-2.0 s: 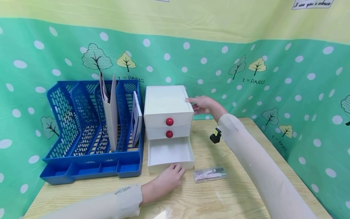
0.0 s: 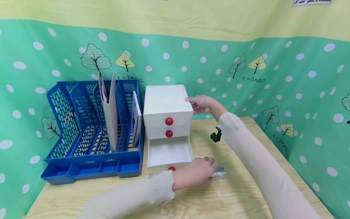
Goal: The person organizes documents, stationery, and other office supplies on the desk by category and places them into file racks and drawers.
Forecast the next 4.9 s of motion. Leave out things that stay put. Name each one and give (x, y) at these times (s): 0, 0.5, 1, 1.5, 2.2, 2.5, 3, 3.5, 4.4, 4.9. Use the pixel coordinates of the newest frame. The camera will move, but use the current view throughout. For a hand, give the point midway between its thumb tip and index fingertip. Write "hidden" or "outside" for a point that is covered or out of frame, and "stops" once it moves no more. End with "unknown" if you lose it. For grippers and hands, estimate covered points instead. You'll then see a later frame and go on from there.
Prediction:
clear plastic compass case: (217, 174) (217, 174) (218, 173) (218, 174) (219, 174) (219, 174) (219, 174) (219, 175) (220, 175) (208, 166)
left hand: (213, 174) (214, 173) (215, 175) (214, 174) (213, 177) (213, 177) (213, 177) (212, 178) (212, 177) (200, 165)

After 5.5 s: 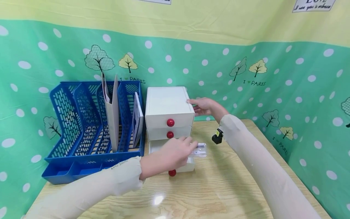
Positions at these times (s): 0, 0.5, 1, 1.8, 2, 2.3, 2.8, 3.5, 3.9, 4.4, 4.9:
clear plastic compass case: (197, 150) (189, 147) (188, 149) (186, 149) (186, 150) (185, 152) (183, 154) (182, 156) stops
left hand: (191, 150) (182, 148) (179, 151) (177, 153) (176, 154) (175, 155) (176, 155) (174, 157) stops

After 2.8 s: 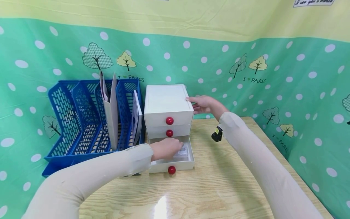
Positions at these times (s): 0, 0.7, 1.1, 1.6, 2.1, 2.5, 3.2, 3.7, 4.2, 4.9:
white drawer with red knob: (173, 162) (173, 162) (173, 162) (173, 162) (173, 162) (173, 162) (173, 162) (173, 162) (173, 162) (169, 147)
clear plastic compass case: (180, 153) (179, 155) (179, 155) (178, 155) (178, 155) (167, 154) stops
left hand: (175, 154) (174, 156) (173, 156) (174, 157) (174, 157) (174, 156) (178, 157) (177, 169) (176, 174) (175, 177)

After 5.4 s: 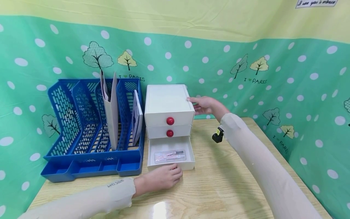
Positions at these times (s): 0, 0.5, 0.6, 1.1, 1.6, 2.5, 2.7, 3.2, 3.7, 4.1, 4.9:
white drawer with red knob: (171, 148) (171, 149) (171, 149) (169, 149) (169, 149) (170, 156) (171, 157) (171, 153) (169, 151) (170, 147) (170, 145)
left hand: (174, 178) (174, 177) (174, 177) (174, 177) (174, 176) (173, 170) (173, 169) (172, 164) (171, 162) (170, 160) (171, 157)

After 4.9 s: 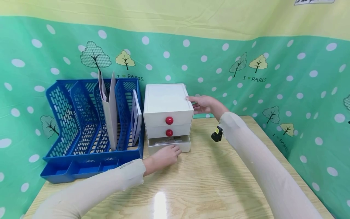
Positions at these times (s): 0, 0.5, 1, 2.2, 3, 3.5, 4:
white drawer with red knob: (168, 145) (168, 143) (168, 142) (163, 141) (162, 141) (161, 142) (175, 142)
left hand: (171, 157) (170, 155) (171, 154) (171, 149) stops

